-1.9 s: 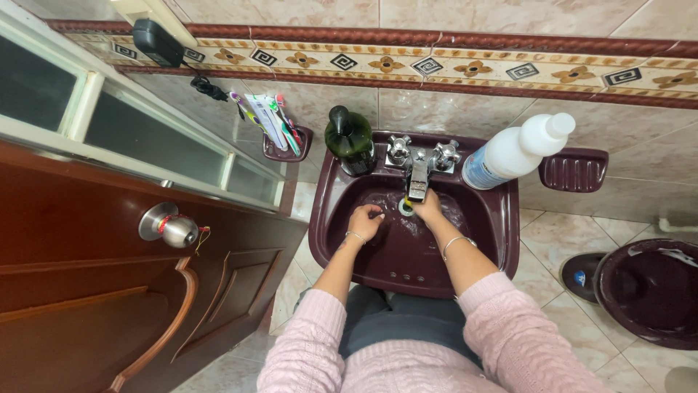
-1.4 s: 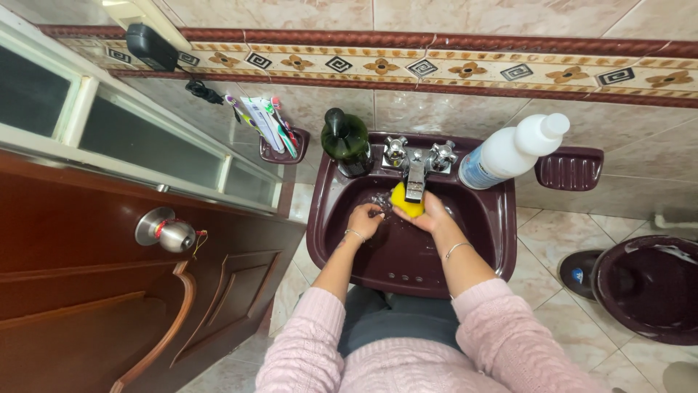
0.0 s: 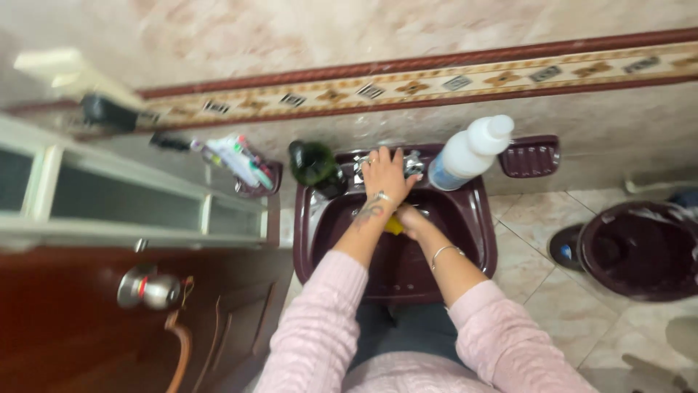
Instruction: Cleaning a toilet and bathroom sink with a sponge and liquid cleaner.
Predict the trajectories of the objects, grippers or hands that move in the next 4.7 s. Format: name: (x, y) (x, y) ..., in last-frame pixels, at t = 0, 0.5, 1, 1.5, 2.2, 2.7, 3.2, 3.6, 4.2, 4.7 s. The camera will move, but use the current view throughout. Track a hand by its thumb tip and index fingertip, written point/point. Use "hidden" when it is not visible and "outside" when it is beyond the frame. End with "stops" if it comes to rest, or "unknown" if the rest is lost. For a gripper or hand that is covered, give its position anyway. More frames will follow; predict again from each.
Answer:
yellow and green sponge: (395, 225) (395, 225) (395, 222) (492, 245) outside outside outside outside outside outside
left hand: (415, 172)/(399, 148) (411, 155)/(415, 152) (392, 208)/(394, 194) (516, 251)/(532, 241) outside outside outside outside outside outside
right hand: (388, 200)/(380, 203) (392, 214)/(390, 210) (400, 218)/(401, 222) (479, 224)/(466, 219) outside outside outside outside outside outside

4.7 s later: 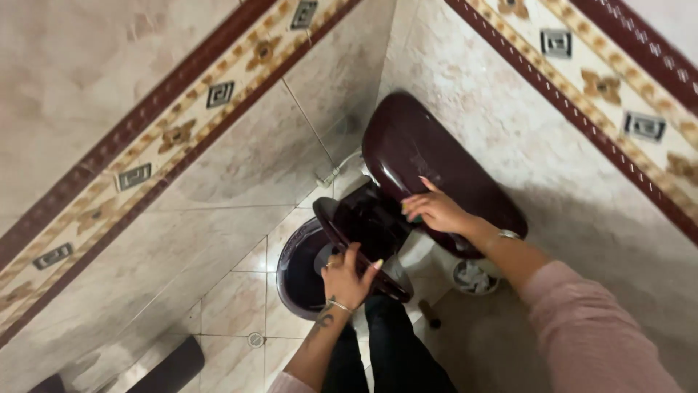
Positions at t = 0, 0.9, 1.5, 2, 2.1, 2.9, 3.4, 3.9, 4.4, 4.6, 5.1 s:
yellow and green sponge: (414, 215) (492, 225) (482, 195) (389, 127) (388, 140) (476, 246) (393, 162) (356, 176) (425, 253) (452, 273) (530, 247)
maroon toilet lid with seat: (362, 251) (342, 268) (344, 266) (343, 270) (343, 269) (343, 263) (341, 270) (341, 273) (343, 268) (346, 267) (355, 257)
left hand: (379, 265)/(356, 243) (326, 301)/(311, 288) (330, 296)/(320, 281) (325, 294)/(317, 282) (325, 293)/(317, 282) (329, 290)/(319, 277) (321, 299)/(313, 288) (319, 304)/(312, 292) (325, 298)/(317, 286) (331, 296)/(323, 284) (361, 271)/(350, 259)
right hand: (423, 212)/(414, 220) (494, 221)/(511, 218) (474, 205)/(488, 196) (410, 131)/(393, 118) (409, 137)/(389, 134) (483, 249)/(484, 244) (398, 179)/(400, 159) (364, 172)/(356, 170) (436, 266)/(435, 262) (466, 287)/(465, 282) (530, 260)/(525, 258)

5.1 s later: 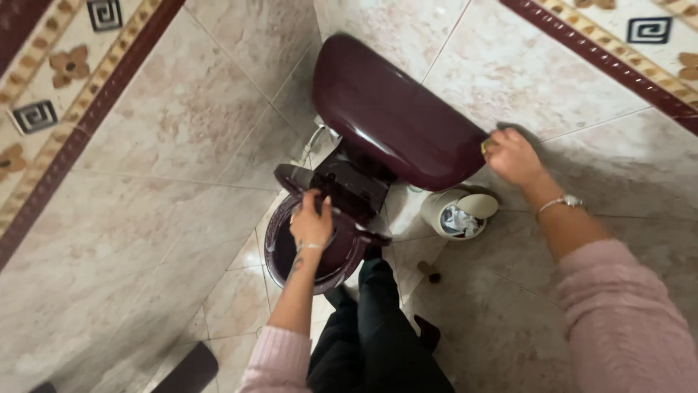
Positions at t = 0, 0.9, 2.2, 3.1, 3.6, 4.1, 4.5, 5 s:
yellow and green sponge: (486, 146) (335, 136) outside outside outside outside outside outside
maroon toilet lid with seat: (332, 204) (341, 174) hidden hidden hidden hidden hidden hidden
left hand: (328, 200)/(316, 192) (313, 148)/(291, 135) outside outside outside outside outside outside
right hand: (489, 159)/(484, 159) (354, 145)/(336, 126) outside outside outside outside outside outside

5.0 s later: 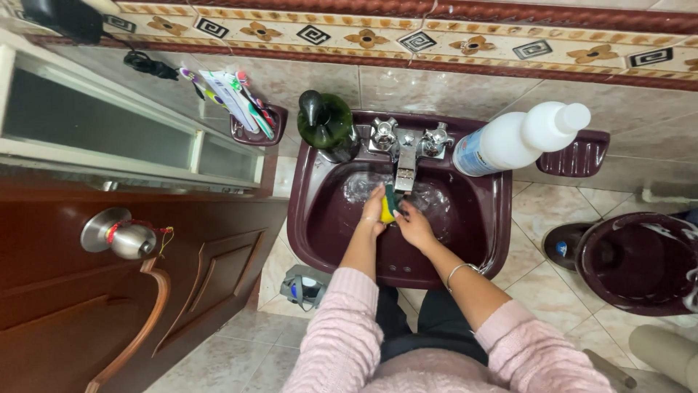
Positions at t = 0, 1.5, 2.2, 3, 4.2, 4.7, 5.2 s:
left hand: (382, 185)/(388, 183) (382, 213)/(380, 210) (396, 204)/(397, 218) (381, 201)/(377, 203) (431, 126)/(431, 124) (430, 127)/(434, 123) (430, 214)/(432, 199)
right hand: (395, 213)/(402, 200) (389, 186)/(401, 196) (393, 193)/(393, 191) (393, 185)/(394, 184) (396, 181)/(391, 179) (403, 185)/(405, 190) (426, 229)/(429, 213)

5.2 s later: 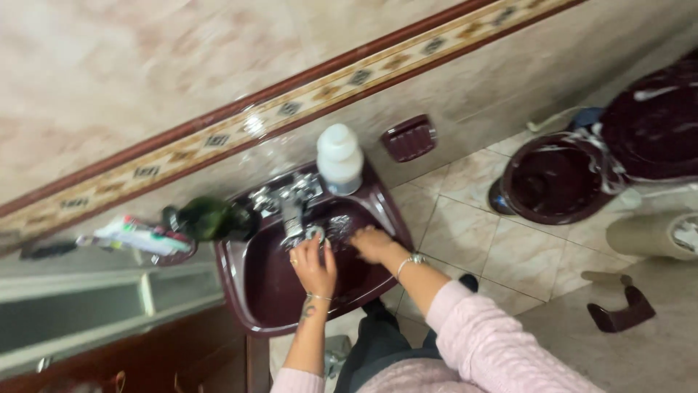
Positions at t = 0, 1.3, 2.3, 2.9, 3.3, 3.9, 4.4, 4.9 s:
yellow and green sponge: hidden outside (600, 162) (540, 139) (579, 124) (531, 155) (600, 145) (554, 182)
maroon toilet lid with seat: (658, 122) (658, 122) (574, 166) stops
left hand: (327, 244)/(319, 232) outside/(690, 110) (539, 153)/(541, 176) (508, 169)/(516, 187) (509, 168)/(510, 187) (509, 166)/(509, 185) (516, 160)/(516, 179) (519, 163)/(517, 180)
right hand: (352, 254)/(349, 240) outside (606, 172)/(604, 160) (544, 151)/(536, 138) (570, 130)/(578, 119) (539, 164)/(537, 149) (597, 156)/(598, 141) (562, 191)/(556, 176)

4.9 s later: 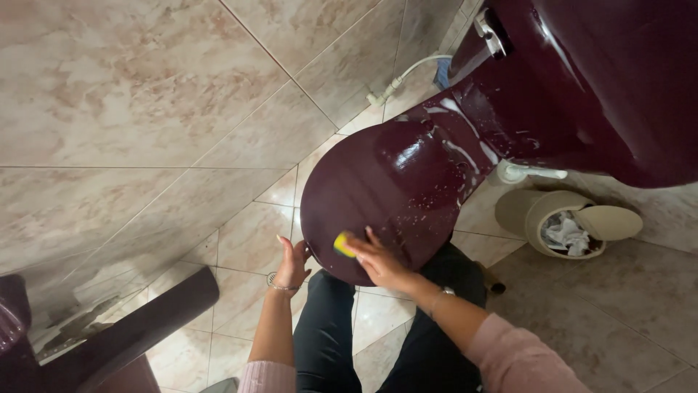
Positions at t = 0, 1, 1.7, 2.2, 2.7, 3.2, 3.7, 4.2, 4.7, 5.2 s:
yellow and green sponge: (347, 245) (453, 161) (333, 259) (432, 176) (402, 212) (422, 228) (362, 212) (423, 200) (426, 185) (375, 178)
right hand: (363, 253)/(347, 238) (449, 162)/(465, 148) (346, 254)/(340, 250) (437, 187)/(435, 178) (413, 217)/(411, 215) (431, 241)/(430, 231) (375, 225)/(373, 215) (429, 201)/(429, 191) (430, 188)/(425, 181) (382, 181)/(377, 173)

